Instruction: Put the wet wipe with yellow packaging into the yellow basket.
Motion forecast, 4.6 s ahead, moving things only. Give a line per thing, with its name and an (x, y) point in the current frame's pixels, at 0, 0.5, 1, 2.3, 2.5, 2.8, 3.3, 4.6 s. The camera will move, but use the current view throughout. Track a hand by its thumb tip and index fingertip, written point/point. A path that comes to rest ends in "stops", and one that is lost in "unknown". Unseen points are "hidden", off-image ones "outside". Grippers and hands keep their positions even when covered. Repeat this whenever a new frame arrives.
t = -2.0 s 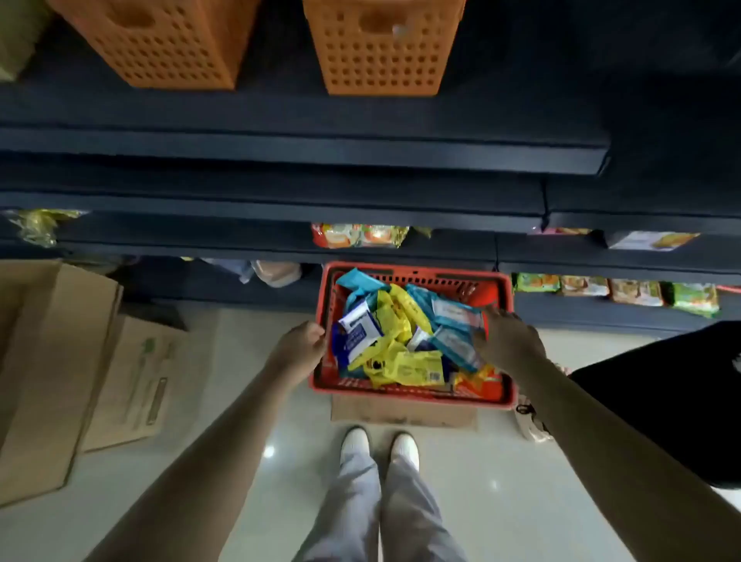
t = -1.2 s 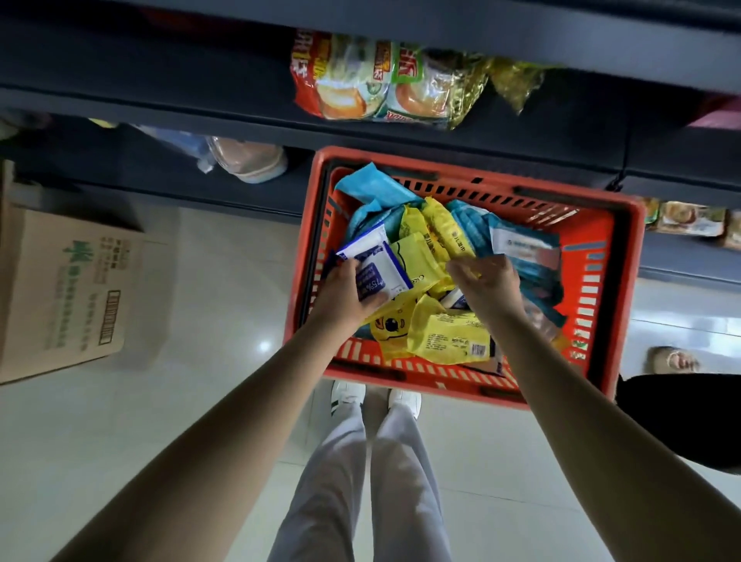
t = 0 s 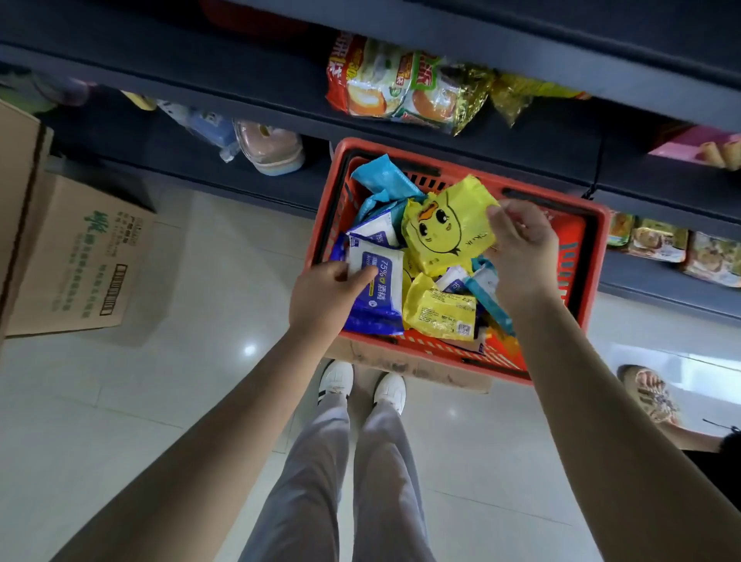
yellow duck wet wipe pack: (449, 225) outside hidden hidden hidden hidden hidden hidden
blue and white alcohol wipe pack: (373, 286) outside hidden hidden hidden hidden hidden hidden
left hand: (373, 264)/(361, 282) (49, 252)/(109, 254) unknown
right hand: (490, 207)/(487, 208) outside unknown

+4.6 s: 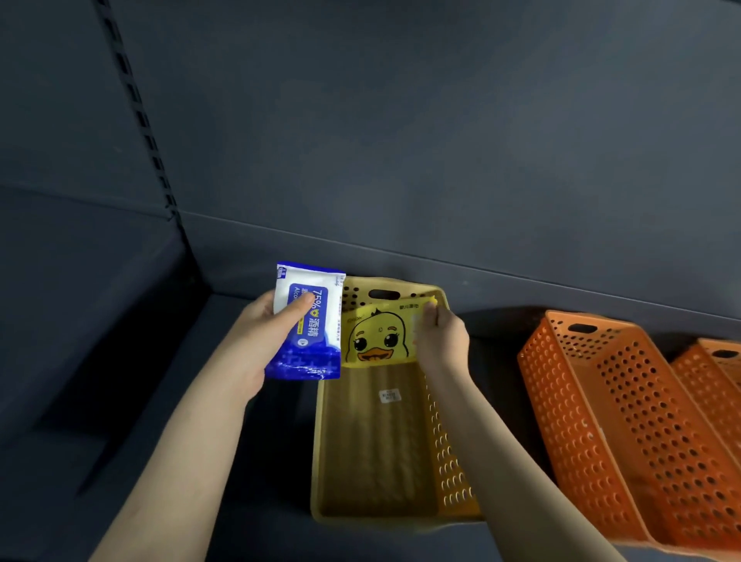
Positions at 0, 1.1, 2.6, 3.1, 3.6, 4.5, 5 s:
yellow duck wet wipe pack: (384, 334) (367, 352) (390, 364) stops
blue and white alcohol wipe pack: (308, 322) (314, 327) (360, 332) (591, 383) (562, 368) (548, 379) (569, 384)
left hand: (316, 293)/(307, 296) (327, 301)/(320, 300) (350, 283)/(357, 294) (581, 366)/(583, 373) (594, 371)/(558, 343) (591, 375)/(563, 354) (598, 375)/(576, 354)
right hand: (432, 297)/(416, 321) (358, 354)/(372, 327) (433, 333)/(410, 345) (631, 381)/(604, 369) (576, 350)/(583, 340) (558, 388)/(557, 368) (594, 381)/(587, 354)

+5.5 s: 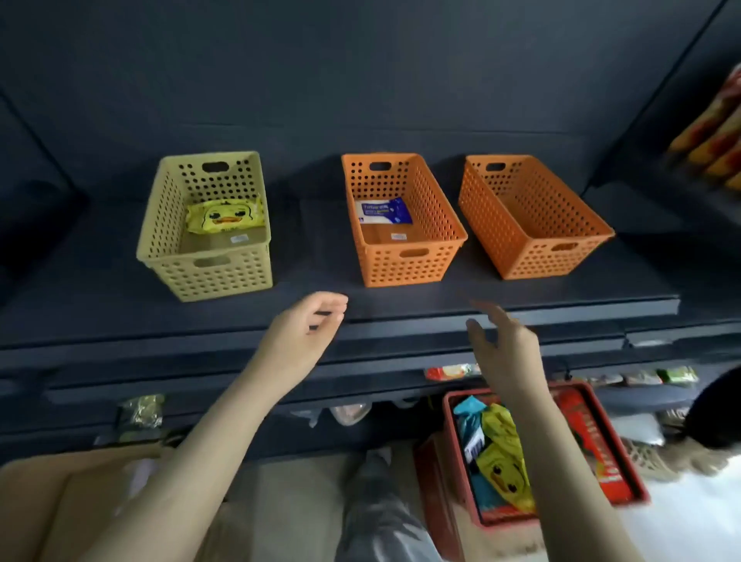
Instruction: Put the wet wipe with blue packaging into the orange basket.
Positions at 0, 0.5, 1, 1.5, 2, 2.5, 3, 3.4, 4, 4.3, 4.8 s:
yellow duck wet wipe pack: hidden (552, 489) (552, 489) (545, 488) (538, 491) (549, 479) (623, 468) (684, 420) (467, 368) (358, 342) (338, 202)
yellow duck wet wipe pack: (505, 475) (505, 475) (505, 475) (505, 475) (501, 481) (503, 481) (562, 468) (634, 446) (406, 416) (308, 399) (312, 245)
left hand: (340, 315)/(352, 303) (438, 482)/(441, 476) (531, 482)/(530, 482) (526, 466)/(485, 469) (499, 455)/(490, 470) (495, 463)/(491, 467) (550, 418)/(532, 425) (631, 380)/(597, 373) (378, 332)/(379, 335) (268, 315)/(271, 315) (300, 183)/(299, 187)
right hand: (470, 324)/(470, 305) (570, 551)/(571, 531) (650, 518)/(641, 515) (552, 476)/(561, 476) (536, 476)/(561, 479) (554, 462)/(559, 474) (645, 453)/(621, 450) (720, 379)/(667, 397) (513, 317)/(513, 352) (418, 280)/(414, 313) (337, 185)/(335, 175)

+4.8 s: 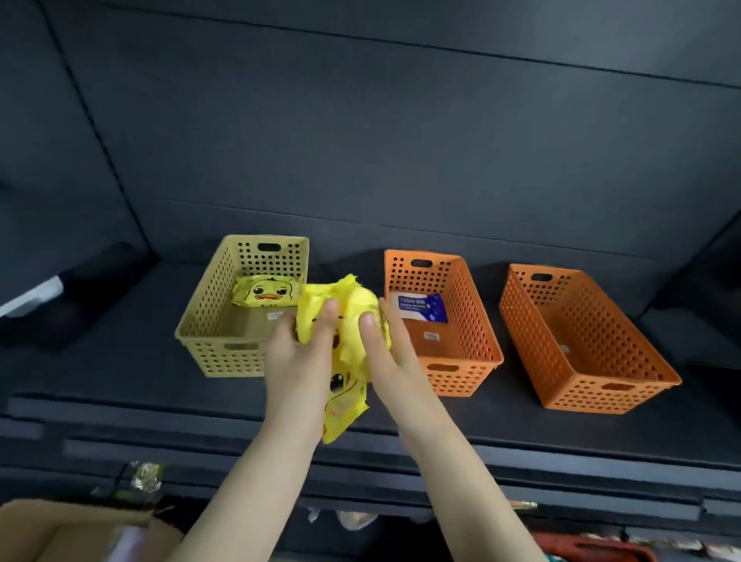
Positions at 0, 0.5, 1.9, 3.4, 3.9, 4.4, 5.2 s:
yellow duck wet wipe pack: (365, 324) (384, 280) (221, 252) (266, 249) (266, 311) (269, 322) (264, 326)
yellow duck wet wipe pack: (333, 359) (307, 296) (166, 276) (173, 264) (185, 281) stops
left hand: (332, 297)/(332, 298) (287, 246)/(296, 264) (162, 228)/(171, 234) (155, 231)/(163, 239) (175, 246)/(183, 258) (184, 249)/(192, 260) (182, 249)/(190, 258)
right hand: (365, 311)/(369, 289) (409, 256)/(379, 260) (265, 222)/(250, 226) (273, 232)/(271, 234) (250, 288)/(242, 284) (257, 313)/(246, 292) (252, 320)/(252, 298)

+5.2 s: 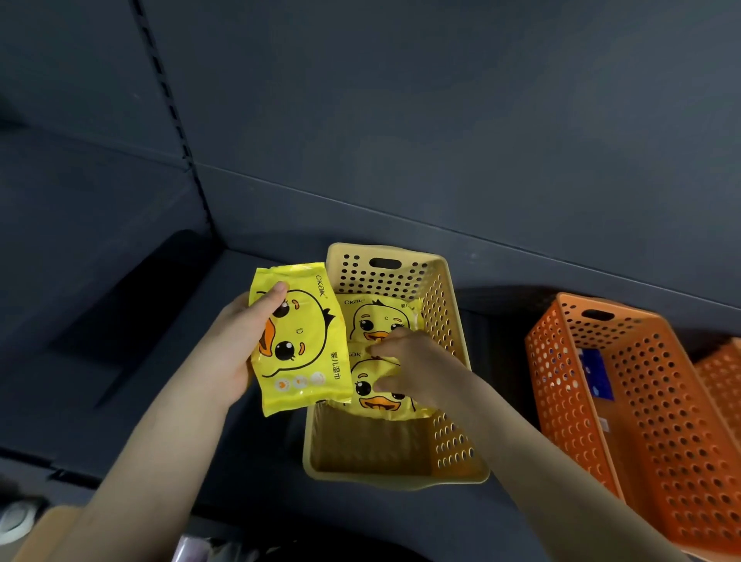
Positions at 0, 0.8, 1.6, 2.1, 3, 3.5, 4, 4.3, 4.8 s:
yellow duck wet wipe pack: (382, 388) (377, 391) (369, 378) stops
yellow duck wet wipe pack: (301, 337) (297, 343) (326, 347) (377, 341) (394, 439) (385, 443) stops
left hand: (288, 282)/(293, 289) (282, 286)/(289, 294) (265, 284)/(300, 287) (298, 284)/(322, 298) (350, 289)/(345, 263) (338, 289)/(338, 258) stops
right hand: (372, 385)/(364, 341) (359, 393)/(361, 360) (374, 340)/(385, 322) (467, 307)/(430, 321) (382, 409)/(366, 384) (359, 413)/(372, 396) (362, 412)/(365, 388) (354, 416)/(363, 388) (375, 405)/(379, 398)

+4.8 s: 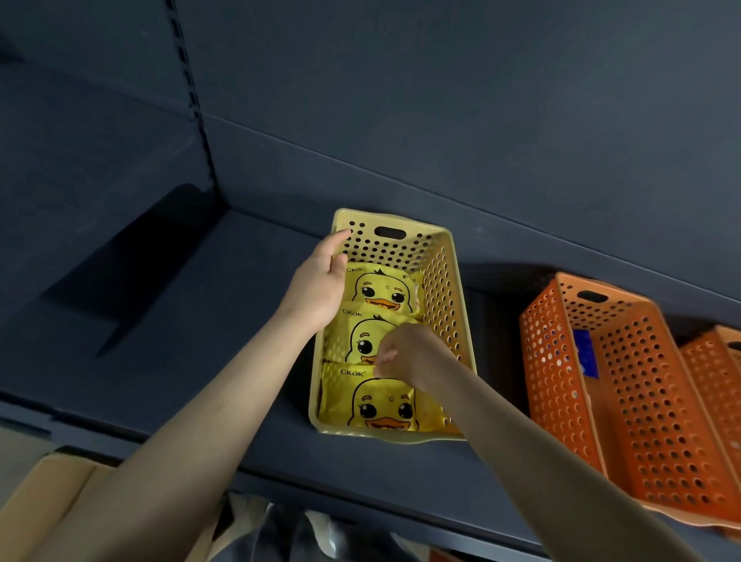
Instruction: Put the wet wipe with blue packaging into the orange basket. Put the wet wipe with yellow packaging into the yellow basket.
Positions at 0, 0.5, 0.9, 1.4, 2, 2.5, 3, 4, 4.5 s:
left hand: (342, 250)/(348, 224) (341, 251)/(349, 227) (342, 250)/(350, 227) (342, 252)/(352, 229) (355, 264)/(351, 239) outside/(616, 527) outside outside outside
right hand: (373, 368)/(377, 363) (353, 342)/(357, 308) (342, 341)/(348, 303) (362, 355)/(369, 310) (400, 341)/(405, 297) outside outside outside outside

